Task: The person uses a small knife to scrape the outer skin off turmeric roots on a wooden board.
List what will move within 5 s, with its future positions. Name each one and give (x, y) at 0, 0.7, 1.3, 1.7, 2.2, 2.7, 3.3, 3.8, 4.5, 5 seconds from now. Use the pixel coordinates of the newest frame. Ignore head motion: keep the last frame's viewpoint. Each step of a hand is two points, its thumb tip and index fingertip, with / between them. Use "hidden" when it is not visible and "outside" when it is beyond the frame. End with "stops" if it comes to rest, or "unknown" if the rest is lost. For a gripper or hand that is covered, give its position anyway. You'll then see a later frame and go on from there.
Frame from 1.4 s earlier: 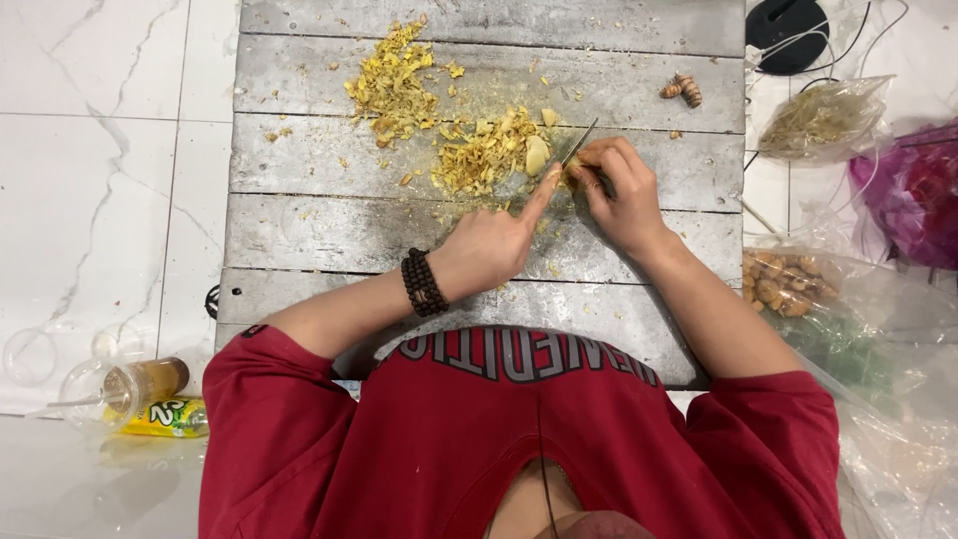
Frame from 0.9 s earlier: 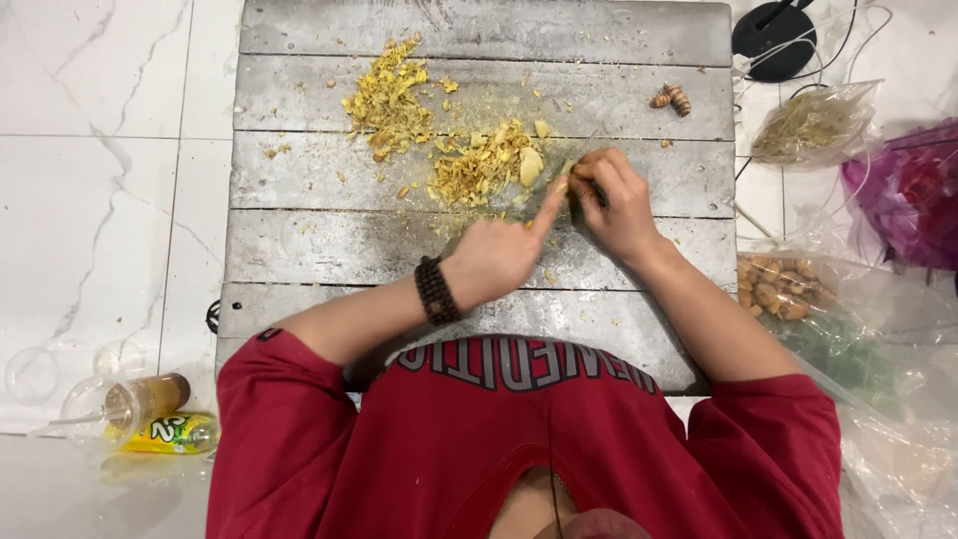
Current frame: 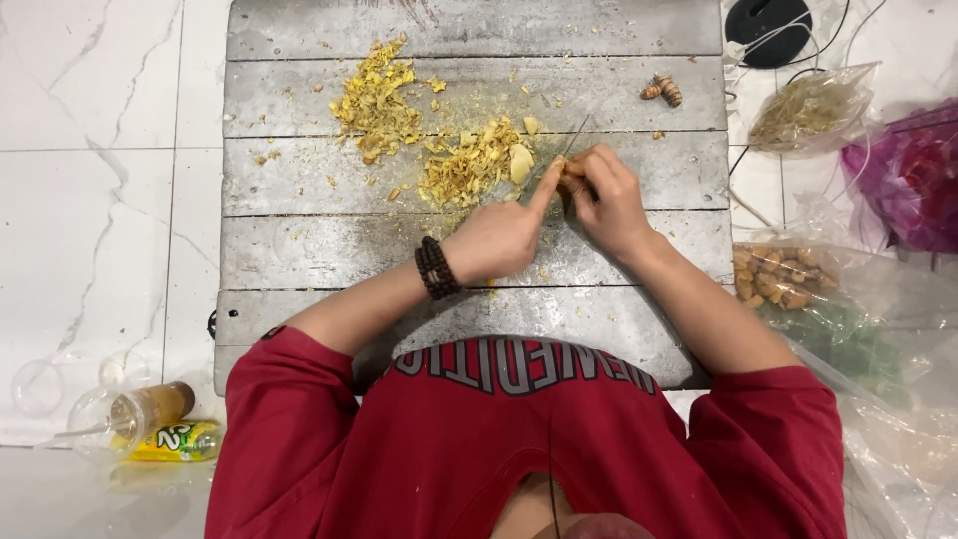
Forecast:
small knife: (555, 166) (544, 182) (541, 180) (535, 186) (534, 189) (522, 191) (526, 197) (528, 191) (530, 181) (551, 182)
partly peeled root piece: (572, 166) (569, 168) (569, 167) (569, 169) (578, 158) (566, 169) (550, 193) (569, 171) (563, 172) (572, 168)
pale yellow root slice: hidden (560, 161) (561, 156) (556, 160) (539, 157) stops
left hand: (515, 225)/(549, 167) (509, 239)/(547, 182) (503, 235)/(546, 178) (497, 236)/(539, 181) (492, 236)/(525, 185) (477, 235)/(517, 189) (484, 240)/(526, 200) (488, 236)/(523, 194) (496, 230)/(523, 173) (515, 245)/(546, 188)
right hand: (558, 174)/(566, 173) (566, 169)/(576, 169) (572, 165)/(578, 167) (577, 168)/(583, 169) (586, 155)/(589, 151) (587, 167)/(580, 170) (551, 190)/(554, 186) (566, 182)/(563, 179) (569, 170)/(566, 166) (574, 163)/(574, 168)

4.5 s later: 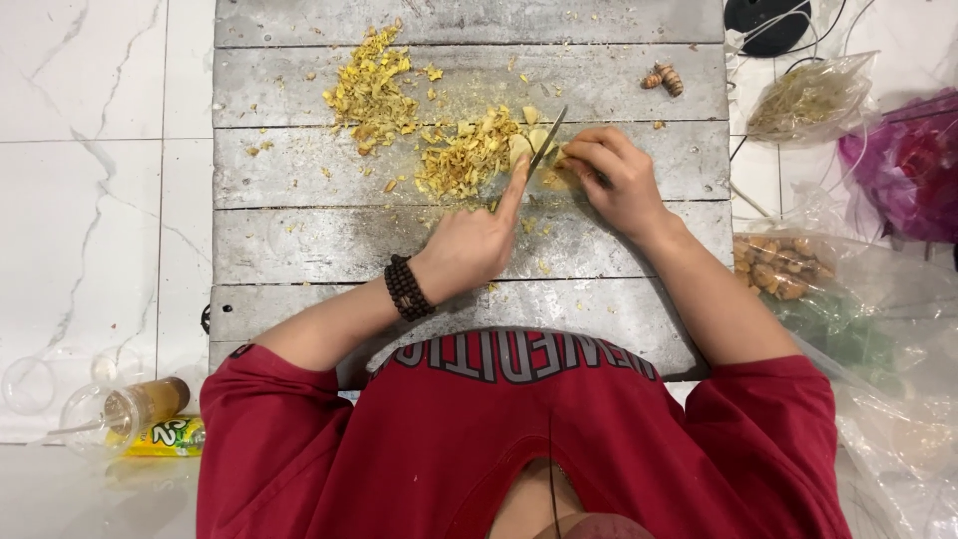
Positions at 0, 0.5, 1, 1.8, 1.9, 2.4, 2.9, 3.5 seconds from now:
small knife: (530, 168) (551, 168) (549, 168) (545, 170) (545, 173) (548, 175) (552, 173) (548, 166)
left hand: (495, 217)/(523, 159) (514, 233)/(546, 174) (518, 222)/(549, 160) (514, 228)/(547, 170) (516, 230)/(547, 172) (519, 233)/(546, 176) (519, 229)/(550, 171) (513, 219)/(548, 158)

